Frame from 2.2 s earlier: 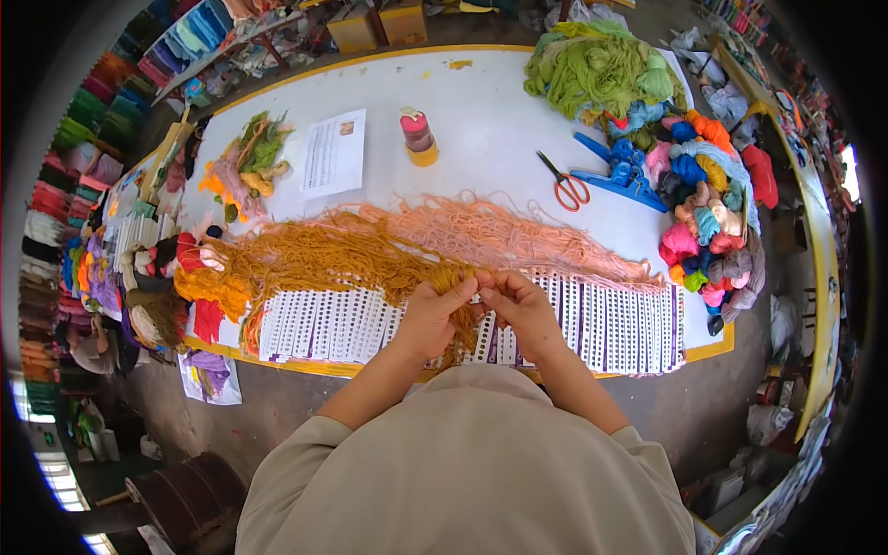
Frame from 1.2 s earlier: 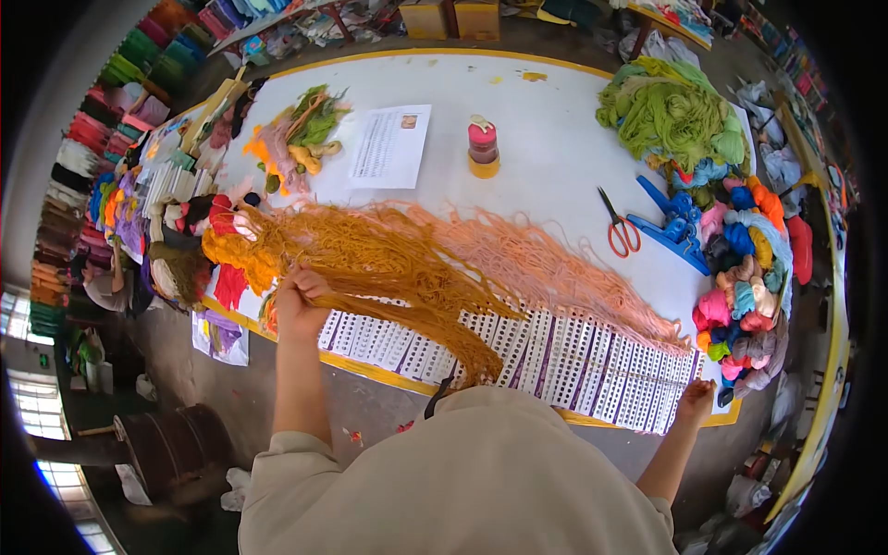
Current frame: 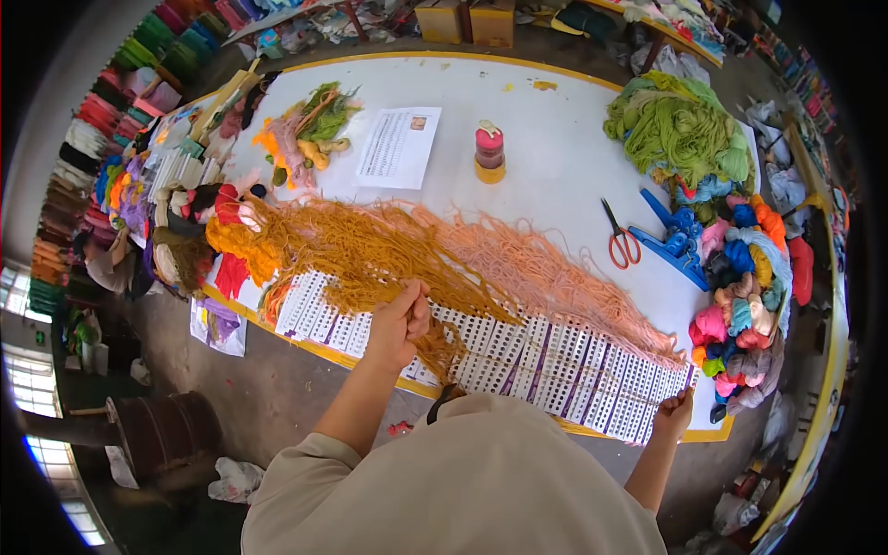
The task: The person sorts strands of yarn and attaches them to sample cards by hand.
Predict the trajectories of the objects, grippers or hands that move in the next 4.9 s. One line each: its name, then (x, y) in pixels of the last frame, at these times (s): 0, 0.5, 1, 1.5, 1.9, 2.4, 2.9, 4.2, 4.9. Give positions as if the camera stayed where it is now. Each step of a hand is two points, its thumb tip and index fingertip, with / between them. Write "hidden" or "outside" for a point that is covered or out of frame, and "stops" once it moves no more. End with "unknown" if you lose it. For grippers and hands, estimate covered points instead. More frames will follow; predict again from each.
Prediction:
mustard yarn bundle: (377, 284) (399, 285) (406, 302) (451, 304) (454, 299) (456, 296) (455, 296) (452, 269) (495, 280)
mustard yarn strand: (569, 369) (590, 369) (630, 374) (627, 354) (603, 344) (609, 342) (608, 341) hidden hidden
left hand: (414, 284)/(422, 292) (433, 289)/(441, 296) (341, 275)/(349, 275) (528, 317)/(527, 321) (535, 324)/(532, 327) (528, 315)/(527, 320) (533, 315)/(528, 319) (431, 227)/(440, 243) (548, 280)/(562, 291)
right hand: (692, 389)/(688, 392) (698, 382)/(695, 387) (747, 380)/(744, 378) (575, 321)/(573, 322) (545, 320)/(547, 317) (548, 319)/(547, 312) (548, 319)/(549, 310) (545, 317)/(546, 315) (556, 306)/(555, 305)

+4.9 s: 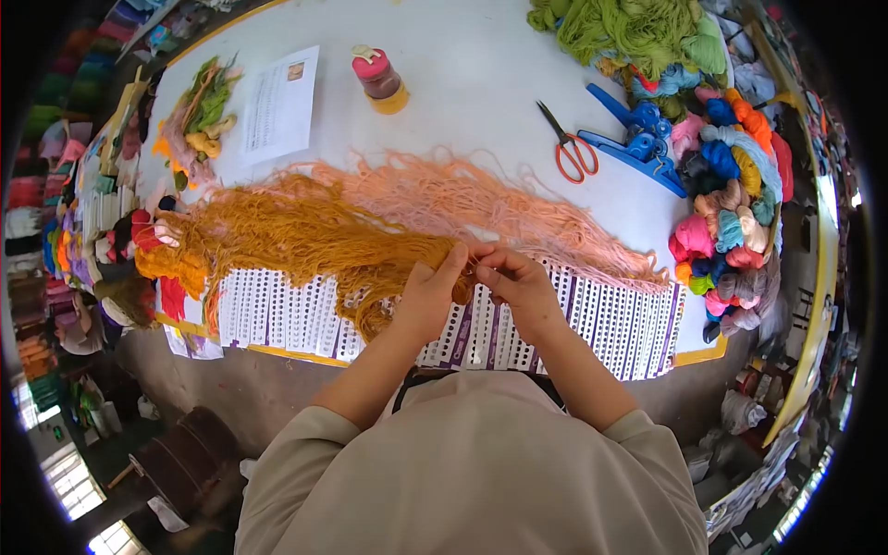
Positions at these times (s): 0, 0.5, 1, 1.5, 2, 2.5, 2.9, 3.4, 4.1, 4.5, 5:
mustard yarn bundle: (388, 259) (382, 263) (389, 261) (384, 255) (396, 256) (397, 258) (394, 257) (352, 274) (390, 254) stops
mustard yarn strand: hidden hidden hidden hidden hidden hidden (484, 281) (619, 310) (576, 290) (576, 290) (569, 288)
left hand: (460, 245)/(487, 250) (432, 244)/(476, 249) (463, 258)/(485, 250) (450, 248)/(473, 245) (472, 260)/(490, 252) (473, 257)/(493, 253) (455, 248)/(470, 252) (246, 270)/(245, 278) (480, 274)/(478, 280) (473, 274)/(473, 279) (466, 264)/(463, 268)
right hand: (481, 274)/(480, 271) (495, 259)/(486, 259) (481, 271)/(481, 269) (511, 262)/(505, 260) (492, 267)/(490, 267) (490, 273)/(491, 272) (500, 282)/(494, 288) (694, 305)/(691, 303) (492, 275)/(495, 272) stops

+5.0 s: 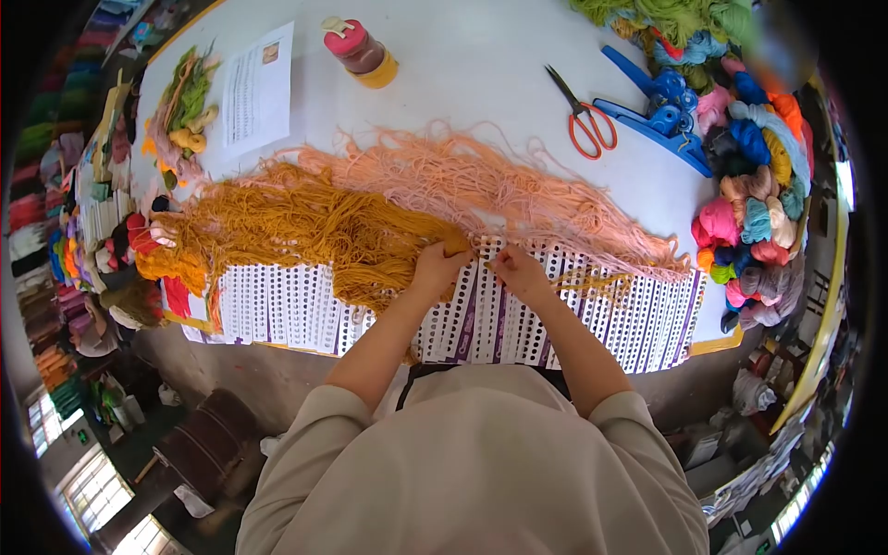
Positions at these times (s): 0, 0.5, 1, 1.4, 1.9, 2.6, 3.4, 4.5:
mustard yarn bundle: (380, 241) (379, 242) (383, 245) (384, 244) (347, 251) (412, 286) (399, 279) (355, 243)
left hand: (469, 254)/(467, 258) (463, 245)/(458, 250) (475, 263)/(483, 265) (468, 264)/(467, 269) (312, 214)/(334, 221) (483, 293)/(510, 276) (471, 289)/(485, 285) (393, 237)/(405, 234)
right hand: (494, 264)/(501, 266) (493, 265)/(501, 266) (493, 267)/(500, 267) (490, 278)/(497, 268) (487, 283)/(500, 269) (507, 313)/(504, 308) (500, 298)/(496, 297) (637, 284)/(636, 272)

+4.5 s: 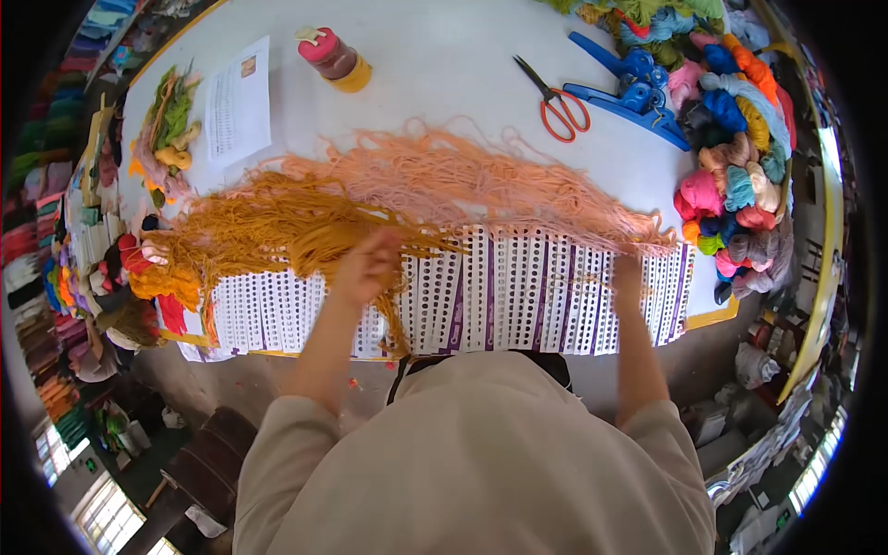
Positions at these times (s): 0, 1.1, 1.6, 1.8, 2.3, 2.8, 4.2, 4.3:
mustard yarn bundle: (340, 241) (381, 232) (372, 229) (344, 230) (387, 233) (416, 260) (444, 278) (442, 274)
mustard yarn strand: (580, 282) (564, 254) (465, 244) hidden hidden hidden hidden hidden
left hand: (377, 232)/(387, 229) (469, 244)/(478, 239) (426, 232)/(429, 244) (283, 201)/(299, 210) (430, 227)/(461, 227) (489, 262)/(510, 256) (526, 284)/(533, 277) (527, 283)/(533, 276)
right hand: (623, 260)/(621, 249) (489, 245)/(490, 226) (489, 237)/(493, 236) (489, 233)/(493, 233) (494, 247)/(497, 234) (510, 283)/(509, 280) (544, 289)/(540, 284) (536, 293)/(535, 288)

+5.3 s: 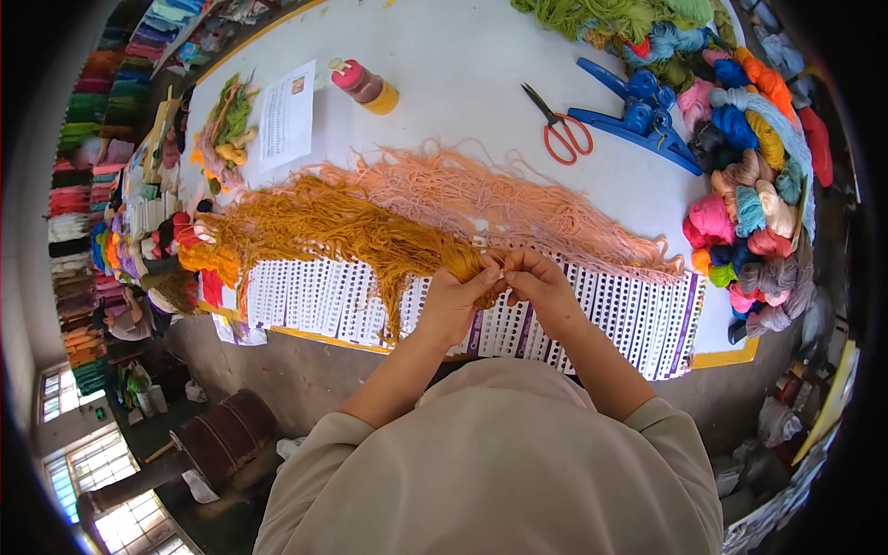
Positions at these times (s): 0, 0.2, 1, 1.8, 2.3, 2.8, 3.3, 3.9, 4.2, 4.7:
mustard yarn bundle: (413, 248) (414, 248) (348, 255) (391, 243) (387, 240) (397, 242) (381, 234) (389, 257) (376, 289) (347, 317)
mustard yarn strand: hidden (499, 276) (658, 340) (581, 280) (577, 283) (576, 283) (456, 253) hidden hidden hidden
left hand: (491, 266)/(500, 262) (490, 262)/(503, 258) (254, 268)/(256, 270) (473, 260)/(471, 268) (451, 257)/(455, 261) (471, 256)/(477, 261) (376, 232)/(373, 240) (415, 254)/(457, 252) (422, 301)/(461, 289) (389, 342)/(422, 331)
right hand: (510, 274)/(508, 273) (516, 268)/(513, 269) (742, 331)/(741, 334) (486, 260)/(490, 256) (486, 266)/(492, 259) (485, 265)/(486, 257) (482, 272)/(488, 259) (479, 272)/(483, 264) (449, 320)/(449, 317) (411, 357)/(412, 352)

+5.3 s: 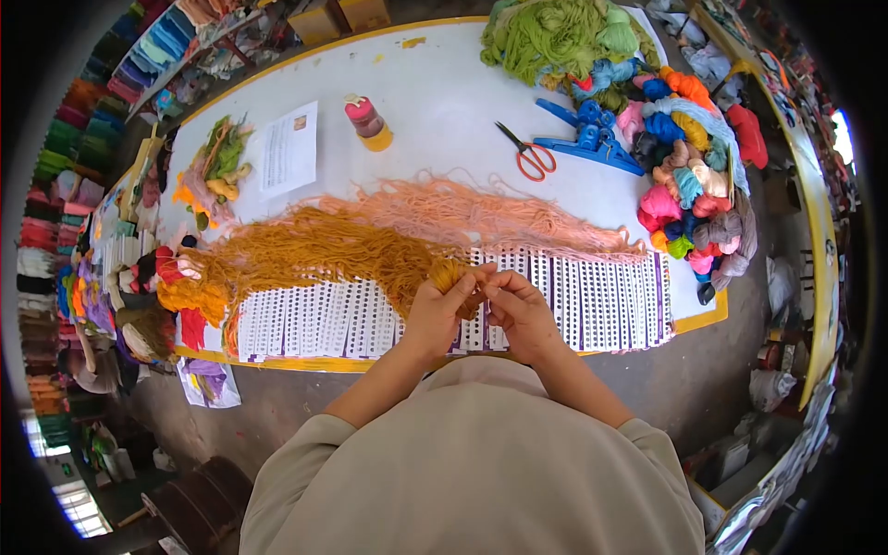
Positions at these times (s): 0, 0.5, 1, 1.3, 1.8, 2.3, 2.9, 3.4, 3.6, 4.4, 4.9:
mustard yarn bundle: (416, 268) (373, 272) (400, 251) (408, 252) (420, 241) (420, 248) (414, 253) (375, 233) (397, 227) (403, 255) (404, 265)
mustard yarn strand: hidden (585, 285) (583, 259) (571, 259) (577, 256) (569, 254) (497, 261) hidden hidden hidden hidden
left hand: (470, 274)/(483, 277) (290, 268)/(295, 271) (473, 250)/(476, 254) (488, 255)/(485, 260) (495, 252)/(492, 262) (488, 251)/(493, 250) (495, 268)/(494, 267) (343, 214)/(356, 219) (423, 220)/(441, 220) (460, 265)/(473, 262) (461, 273)/(475, 278)
right hand: (493, 288)/(493, 290) (660, 276)/(657, 273) (536, 252)/(534, 251) (503, 256)/(504, 255) (505, 253)/(503, 237) (502, 257)/(498, 247) (499, 254)/(497, 247) (501, 252)/(502, 249) (498, 250)/(500, 241) (475, 283)/(476, 281) (475, 294)/(475, 293)

